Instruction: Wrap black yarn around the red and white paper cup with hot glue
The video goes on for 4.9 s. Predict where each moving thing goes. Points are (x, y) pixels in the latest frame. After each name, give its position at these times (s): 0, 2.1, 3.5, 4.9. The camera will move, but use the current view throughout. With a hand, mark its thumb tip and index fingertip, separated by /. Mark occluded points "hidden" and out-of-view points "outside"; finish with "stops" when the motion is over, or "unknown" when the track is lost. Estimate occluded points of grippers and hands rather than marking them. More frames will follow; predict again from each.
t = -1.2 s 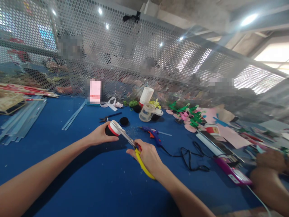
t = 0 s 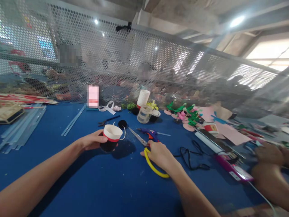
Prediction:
red and white paper cup with black yarn: (111, 137) (116, 143) (126, 138) (124, 137)
scissors with yellow and red handles: (149, 150) (152, 164) stops
left hand: (107, 141)/(118, 135) (118, 151)/(123, 141) (125, 147)/(121, 132) (125, 140)/(128, 139)

